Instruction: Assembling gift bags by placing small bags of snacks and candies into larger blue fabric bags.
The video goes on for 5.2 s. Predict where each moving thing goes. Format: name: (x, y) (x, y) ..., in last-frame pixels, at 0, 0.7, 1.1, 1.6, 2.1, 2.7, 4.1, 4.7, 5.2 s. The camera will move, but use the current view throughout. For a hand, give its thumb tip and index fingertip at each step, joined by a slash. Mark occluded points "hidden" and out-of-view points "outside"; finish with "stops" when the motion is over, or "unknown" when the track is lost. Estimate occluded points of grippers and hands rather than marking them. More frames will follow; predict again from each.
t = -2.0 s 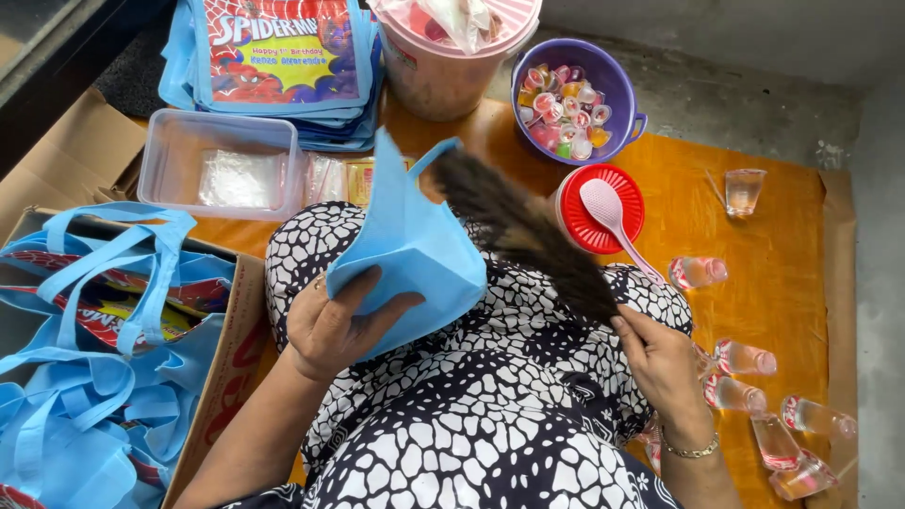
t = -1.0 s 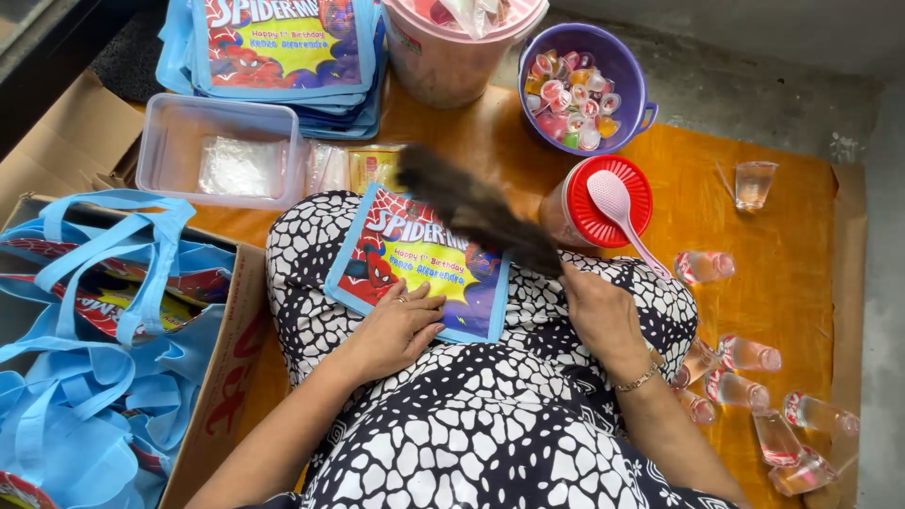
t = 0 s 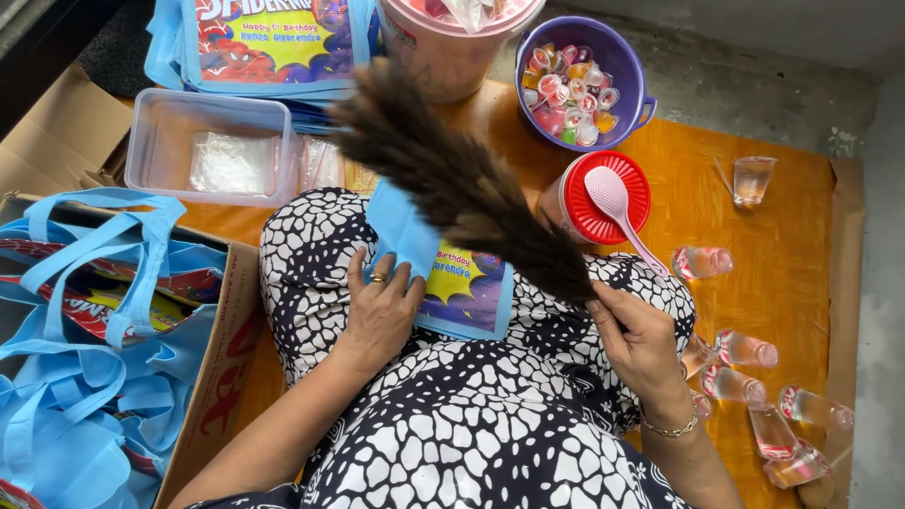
blue Spider-Man gift bag: (441, 276) (436, 243) (421, 284) (407, 289) (403, 277) (393, 259) (388, 289) (438, 209) (482, 205)
brown feather duster: (467, 191) (425, 285) (440, 230) (418, 250) (449, 234) (441, 310) (772, 118) (654, 136) (654, 136)
left hand: (413, 288)/(417, 283) (386, 291)/(398, 287) (364, 278)/(362, 276) (350, 278)/(323, 266) (338, 280)/(323, 276) (297, 289)/(301, 302) (360, 240)/(344, 211) (416, 225)/(421, 235) (474, 251)/(477, 266)
right hand: (592, 300)/(580, 278) (550, 311)/(542, 296) (558, 316)/(551, 296) (559, 333)/(544, 314) (566, 330)/(560, 308) (567, 337)/(556, 319) (741, 257)/(723, 259) (676, 222)/(685, 209) (539, 208)/(521, 211)

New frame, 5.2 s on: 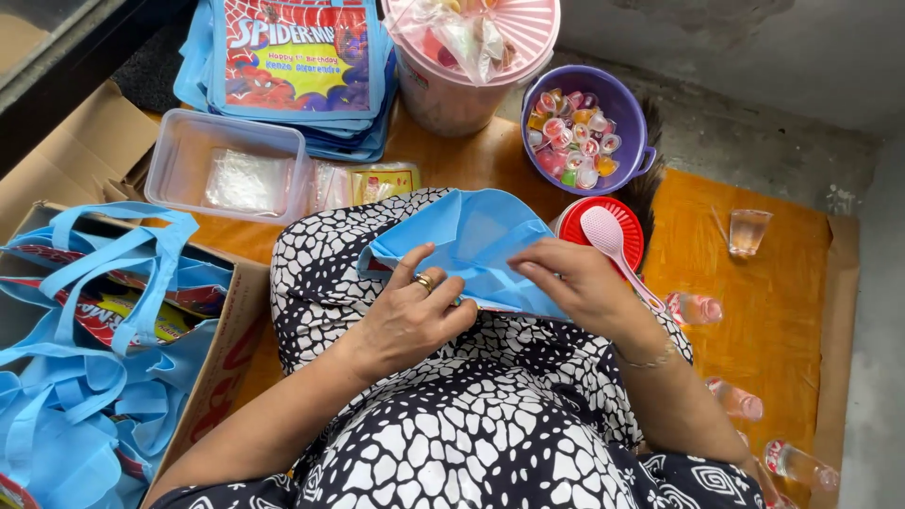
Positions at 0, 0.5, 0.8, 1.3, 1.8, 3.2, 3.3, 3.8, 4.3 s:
blue Spider-Man gift bag: (470, 254) (461, 252) (477, 225) (469, 258) (460, 238) (470, 223) (469, 224) (449, 211) (438, 202)
brown feather duster: (643, 191) (643, 191) (643, 191) (643, 191) (643, 191) (643, 191) (643, 191) (662, 187) (562, 290)
left hand: (459, 296)/(461, 311) (422, 268)/(428, 273) (421, 256)/(429, 227) (437, 307)/(465, 248) (434, 258)/(448, 212) (459, 193)/(430, 209) (452, 186)/(427, 201) (426, 189)/(422, 172) (440, 180)/(416, 185)
right hand: (523, 262)/(506, 263) (502, 265)/(495, 233) (600, 379)/(554, 304) (471, 318)/(481, 278) (471, 277)/(462, 271) (704, 243)/(700, 235) (669, 262)/(679, 257) (660, 257)/(661, 259) (684, 387)/(670, 365)

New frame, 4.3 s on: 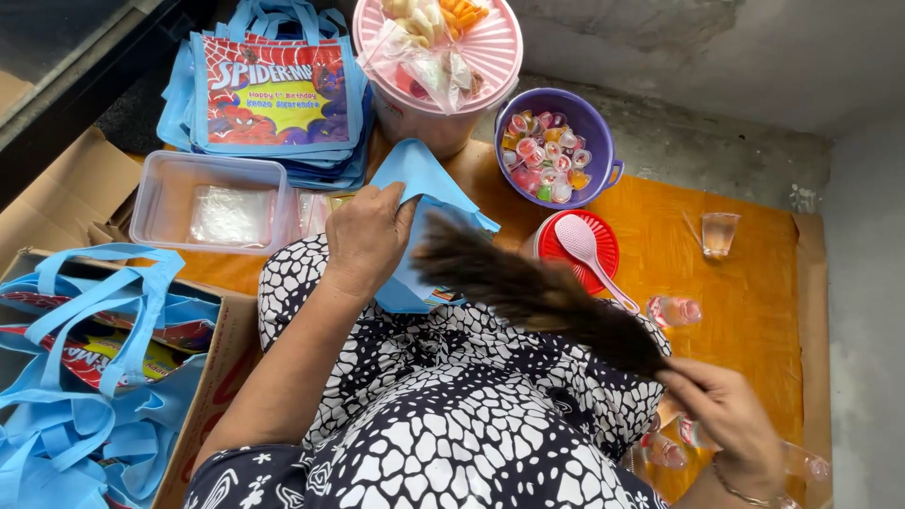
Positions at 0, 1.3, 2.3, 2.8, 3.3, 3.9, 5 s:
blue Spider-Man gift bag: (417, 219) (392, 200) (308, 164) (363, 200) (387, 232) (442, 220) (439, 240)
brown feather duster: (537, 294) (488, 292) (742, 179) (632, 205) stops
left hand: (417, 198)/(395, 204) (322, 139)/(341, 138) (212, 110)/(235, 161) (274, 155)/(286, 156) (337, 198)/(338, 194) (479, 280)/(463, 259) (424, 213)/(416, 215)
right hand: (666, 381)/(652, 361) (506, 316)/(510, 337) (762, 322)/(753, 351) (683, 258)/(682, 249) (464, 274)/(451, 244) (482, 208)/(479, 204) (466, 197)/(454, 189)

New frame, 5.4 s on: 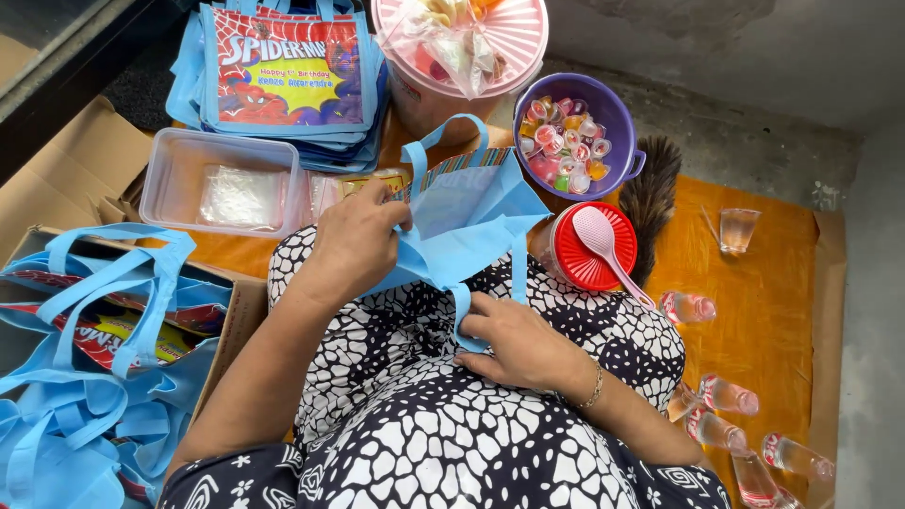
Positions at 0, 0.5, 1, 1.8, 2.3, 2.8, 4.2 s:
blue Spider-Man gift bag: (460, 226) (446, 235) (487, 184) (456, 176) (458, 198) (454, 190) (449, 194)
clear packet with brown snack: (484, 62) (484, 62) (484, 62) (484, 62) (477, 61) (493, 50) (490, 221)
left hand: (392, 227)/(400, 229) (360, 226)/(348, 193) (411, 206)/(428, 151) (406, 201)/(394, 139) (415, 225)/(403, 168) (409, 209)/(392, 163) (427, 181)/(428, 176)
right hand: (465, 356)/(466, 338) (507, 337)/(504, 342) (480, 263)/(499, 215) (485, 239)/(489, 226) (476, 51)/(490, 10) (482, 39)/(500, 28) (494, 233)/(503, 229)

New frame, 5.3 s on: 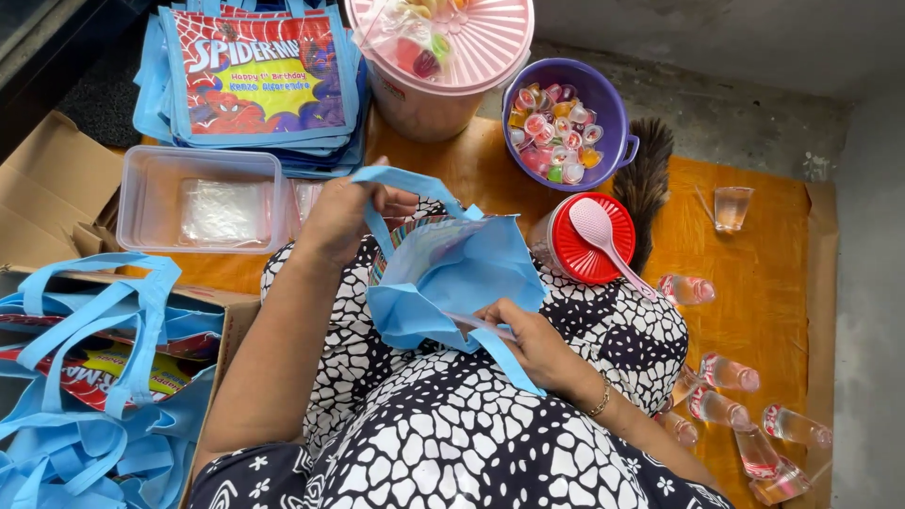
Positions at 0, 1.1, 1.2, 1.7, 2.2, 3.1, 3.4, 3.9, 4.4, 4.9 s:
blue Spider-Man gift bag: (455, 280) (466, 289) (467, 275) (456, 257) (457, 241) (445, 201) (442, 181) (443, 180) (430, 167) (431, 178)
clear packet with brown snack: (478, 325) hidden hidden hidden hidden hidden hidden hidden (417, 139) (417, 139)
left hand: (385, 159)/(377, 205) (430, 230)/(436, 247) (429, 232)/(429, 245) (384, 213)/(399, 206) (397, 196)/(408, 179) (390, 142)/(403, 130) (382, 119)/(392, 108) (361, 121)/(376, 140) (346, 131)/(355, 128) (370, 124)/(367, 131)
right hand: (487, 331)/(496, 332) (462, 250)/(461, 252) (464, 221)/(463, 215) (472, 223)/(468, 223) (448, 202)/(450, 196) (446, 155)/(462, 164) (424, 135)/(437, 146) (434, 156)/(463, 144) (421, 158)/(441, 138) (437, 263)/(445, 261)

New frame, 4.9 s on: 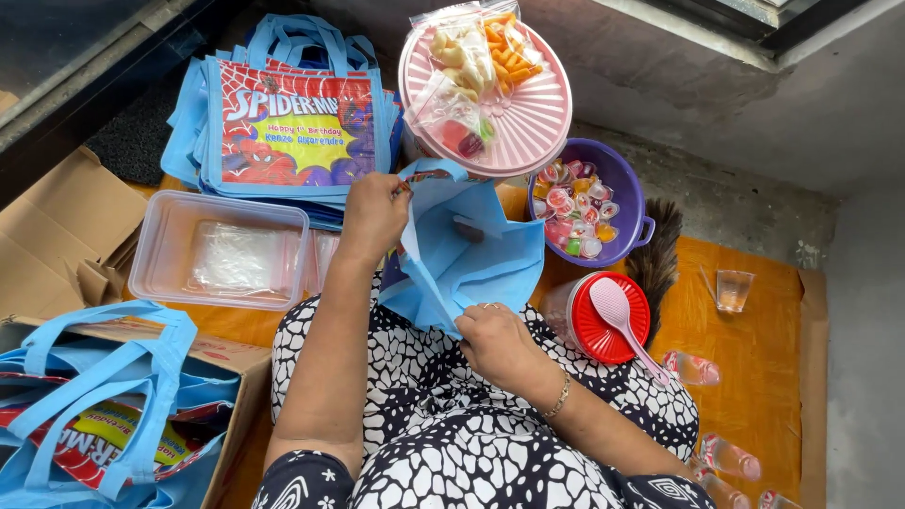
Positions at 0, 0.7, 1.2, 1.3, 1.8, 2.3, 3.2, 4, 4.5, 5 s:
blue Spider-Man gift bag: (464, 254) (453, 273) (454, 264) (454, 263) (457, 263) (467, 266) (456, 263) (452, 258) (450, 249) (446, 252)
clear packet of jelly candies: (458, 126) (458, 126) (458, 126) (458, 126) (458, 126) (458, 126) (502, 212) (438, 225) (433, 218) (433, 218)
clear packet of orange snacks: (511, 51) (511, 51) (511, 51) (511, 51) (511, 51) (511, 51) (511, 51) (511, 51) (514, 56) (580, 54)
left hand: (409, 197)/(404, 203) (426, 221)/(425, 211) (422, 222)/(420, 214) (423, 223)/(421, 214) (427, 223)/(423, 209) (415, 255)/(430, 219) (405, 241)/(423, 197) (391, 242)/(411, 194) (392, 235)/(409, 190) (390, 235)/(406, 191)
right hand: (463, 340)/(471, 340) (434, 258)/(446, 221) (433, 272)/(430, 254) (436, 270)/(431, 257) (475, 226)/(471, 198) (507, 170)/(510, 172) (469, 236)/(495, 210) (450, 233)/(467, 235) (502, 32)/(539, 3) (569, 54)/(602, 21)

